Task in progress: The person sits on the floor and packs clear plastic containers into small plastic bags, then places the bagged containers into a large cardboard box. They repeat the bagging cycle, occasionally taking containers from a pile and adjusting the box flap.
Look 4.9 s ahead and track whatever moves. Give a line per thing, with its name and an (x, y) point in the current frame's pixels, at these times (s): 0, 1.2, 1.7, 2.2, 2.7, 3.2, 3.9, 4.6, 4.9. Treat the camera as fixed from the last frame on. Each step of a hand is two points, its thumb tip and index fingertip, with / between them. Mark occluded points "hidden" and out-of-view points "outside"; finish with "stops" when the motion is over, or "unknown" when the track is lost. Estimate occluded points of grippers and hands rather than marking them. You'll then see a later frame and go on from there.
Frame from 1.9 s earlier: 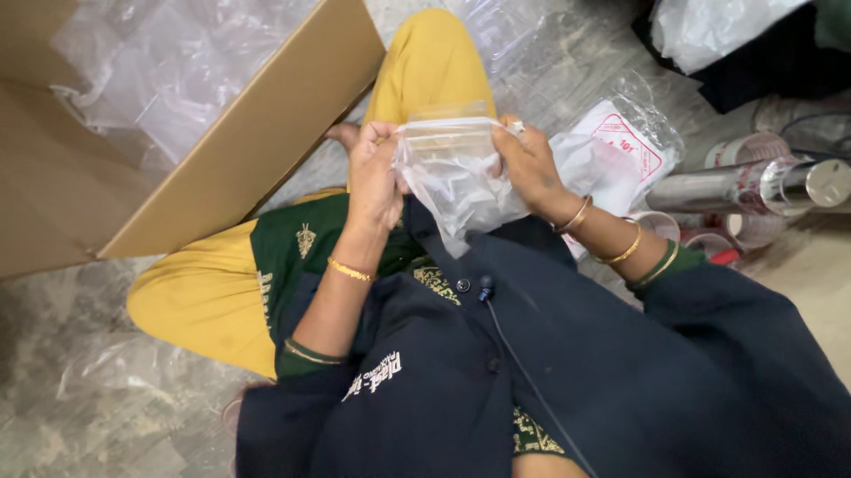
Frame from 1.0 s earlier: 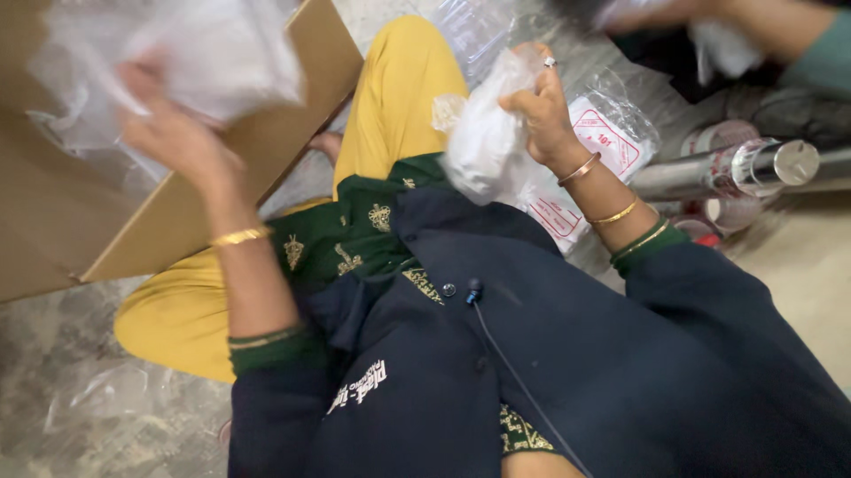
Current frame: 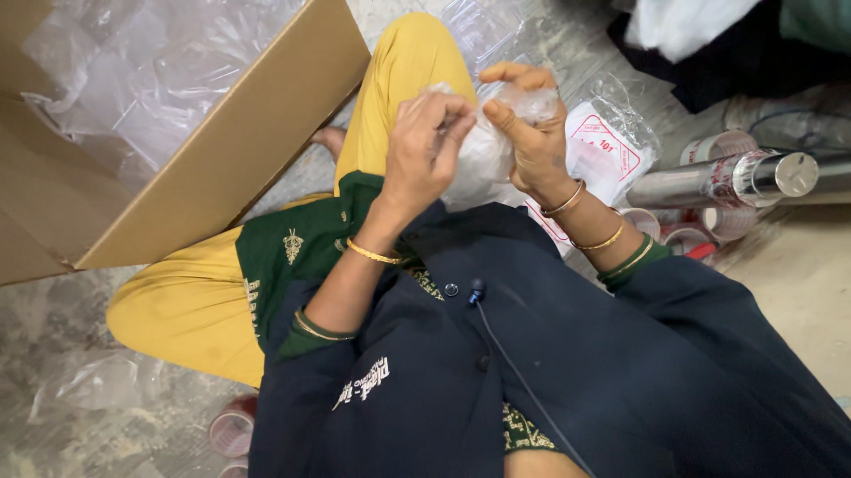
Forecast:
bunch of clear plastic bags: (487, 146) (490, 149) (622, 132) (570, 189) (561, 199) (517, 188) (513, 198) (482, 172) (475, 186)
clear plastic container: hidden (527, 86) (527, 86) (527, 86) (527, 86) (519, 95) (447, 128) (436, 128) (431, 146)
small clear plastic bag: hidden hidden (465, 142) (527, 168) (532, 167) (505, 164) (458, 165) (443, 134) (438, 143)
left hand: (474, 122)/(462, 114) (470, 137)/(466, 144) (422, 111)/(415, 92) (501, 134)/(515, 121) (488, 121)/(492, 97) (491, 87)/(491, 86) (401, 121)/(399, 126) (391, 100)/(401, 86) (384, 96)/(398, 97)
right hand: (489, 112)/(513, 98) (524, 93)/(505, 110) (672, 72)/(679, 93) (556, 144)/(557, 152) (567, 138)/(576, 139) (533, 130)/(532, 136) (490, 112)/(482, 124) (475, 90)/(472, 103) (485, 83)/(478, 97)

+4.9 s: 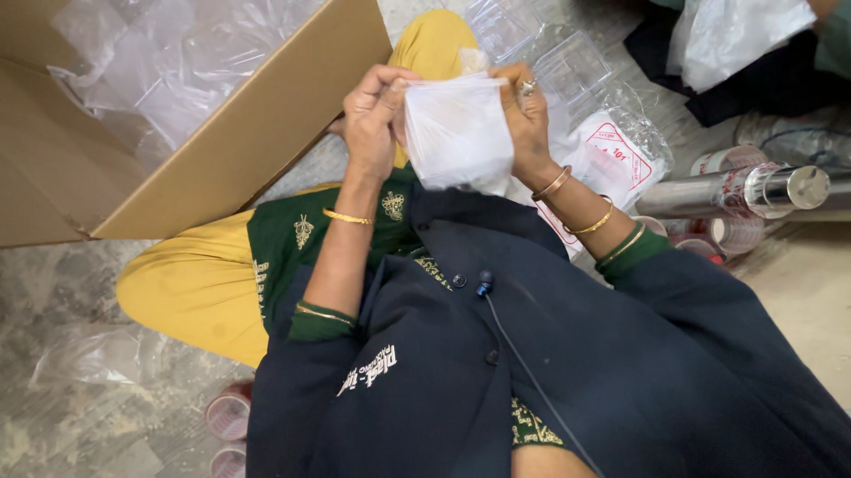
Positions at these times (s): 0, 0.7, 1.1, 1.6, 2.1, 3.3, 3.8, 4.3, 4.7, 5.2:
bunch of clear plastic bags: (489, 179) (518, 105) (526, 115) (545, 142) (518, 127) (509, 161) (506, 159) (522, 120) (515, 147) (530, 194)
clear plastic container: (456, 127) (410, 125) (192, 43) hidden hidden hidden hidden hidden hidden hidden
small clear plastic bag: (456, 135) (420, 142) (187, 50) hidden hidden hidden hidden hidden hidden hidden
small clear plastic bag: hidden hidden hidden hidden hidden (554, 177) (551, 155) (559, 178) (533, 148) (503, 154)
left hand: (407, 86)/(420, 87) (366, 87)/(369, 84) (134, 35)/(138, 32) (522, 126)/(507, 94) (508, 109)/(499, 88) (527, 126)/(519, 94) (520, 115)/(519, 99) (499, 104)/(508, 86) (508, 103)/(512, 110) (446, 116)/(446, 87)
right hand: (506, 79)/(498, 92) (535, 35)/(544, 33) (535, 60)/(543, 53) (528, 71)/(561, 73) (554, 68)/(559, 77) (558, 68)/(545, 73) (544, 73)/(545, 67) (588, 71)/(580, 79) (559, 83)/(551, 93) (550, 132)/(557, 126)

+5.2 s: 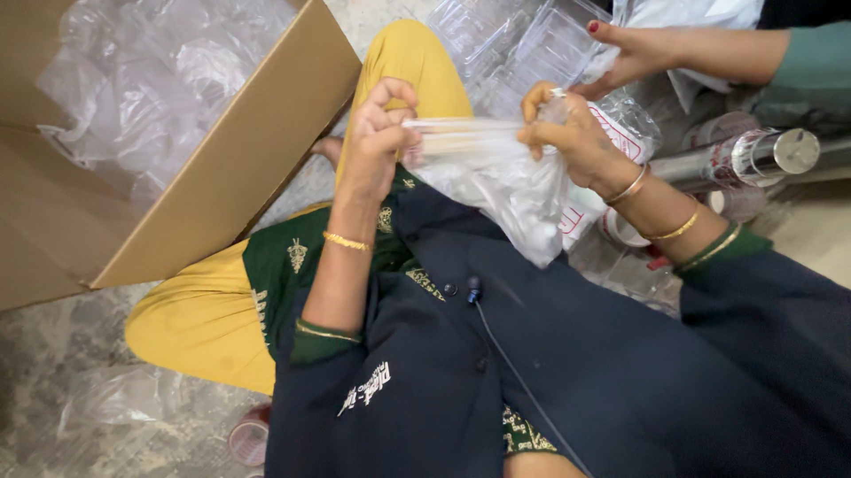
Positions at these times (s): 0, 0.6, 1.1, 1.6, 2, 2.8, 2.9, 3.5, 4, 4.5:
bunch of clear plastic bags: (512, 193) (554, 155) (535, 185) (491, 172) (465, 145) (482, 140) (481, 140) (478, 124) (481, 149) (533, 195)
clear plastic container: (508, 90) (514, 63) (467, 114) (427, 141) (367, 133) hidden hidden hidden hidden hidden
small clear plastic bag: (479, 157) (550, 129) (481, 148) (434, 142) (376, 144) hidden hidden hidden hidden hidden
left hand: (416, 128)/(412, 100) (526, 49)/(525, 31) (420, 106)/(416, 114) (380, 133)/(392, 125) (311, 108)/(328, 113) (486, 137)/(470, 115) (484, 126)/(472, 119) (454, 108)/(448, 113) (481, 141)/(477, 143) (460, 121)/(458, 103)
right hand: (523, 129)/(530, 122) (597, 66)/(600, 67) (519, 94)/(507, 113) (443, 101)/(451, 113) (467, 73)/(467, 61) (494, 86)/(498, 89) (499, 82)/(501, 90) (484, 100)/(514, 63) (503, 93)/(498, 107) (555, 123)/(566, 131)

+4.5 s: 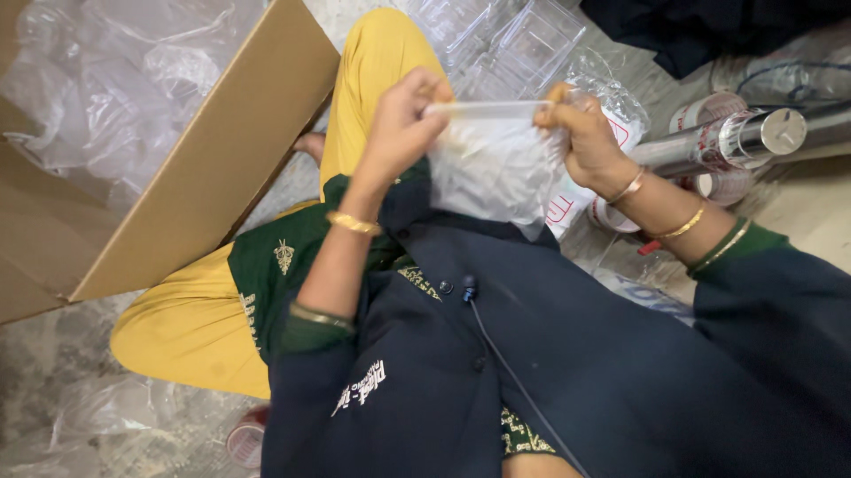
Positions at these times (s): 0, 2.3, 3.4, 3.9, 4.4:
bunch of clear plastic bags: (521, 186) (355, 55) stops
clear plastic container: (499, 80) (68, 212) hidden hidden hidden
small clear plastic bag: (488, 157) (107, 219) hidden hidden hidden
left hand: (442, 113)/(440, 95) (93, 222)/(58, 191) (119, 180)/(104, 175) (129, 101)/(54, 90) (124, 174)/(81, 175)
right hand: (540, 111)/(552, 119) (304, 149)/(309, 142) (297, 140)/(301, 135) stops

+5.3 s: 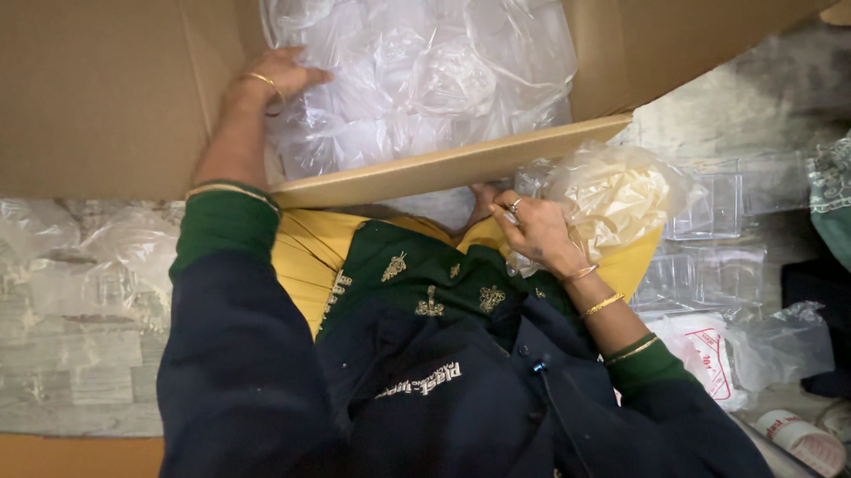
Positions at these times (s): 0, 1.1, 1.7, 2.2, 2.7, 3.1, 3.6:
left hand: (327, 74)/(301, 46) (349, 78)/(313, 54) (452, 113)/(480, 33) (302, 73)/outside (341, 50)/outside (519, 62)/outside unknown

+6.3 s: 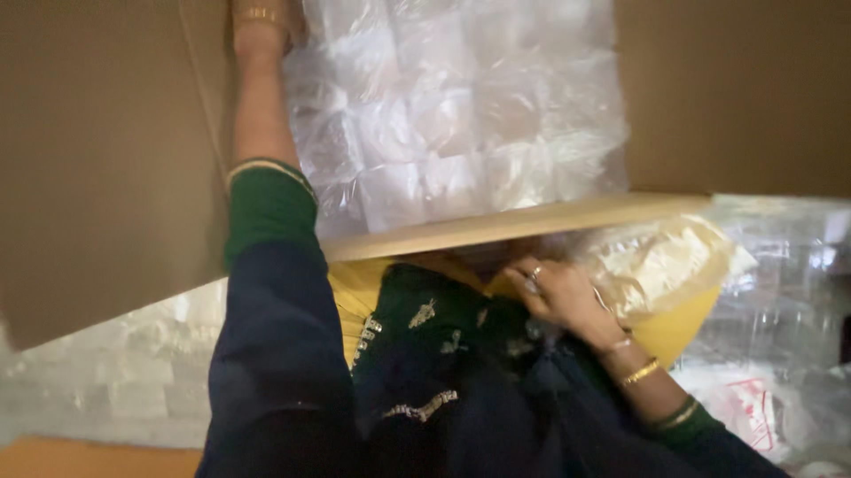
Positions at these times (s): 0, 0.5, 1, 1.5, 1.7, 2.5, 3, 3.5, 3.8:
bunch of clear plastic bags: (652, 266) (669, 279) (729, 424) outside outside outside outside outside outside
left hand: (315, 46)/(285, 16) (329, 141)/(318, 123) (648, 462)/(683, 417) outside outside outside outside outside outside
right hand: (513, 278)/(517, 271) (531, 289)/(536, 282) outside/(841, 438) outside outside outside outside outside outside

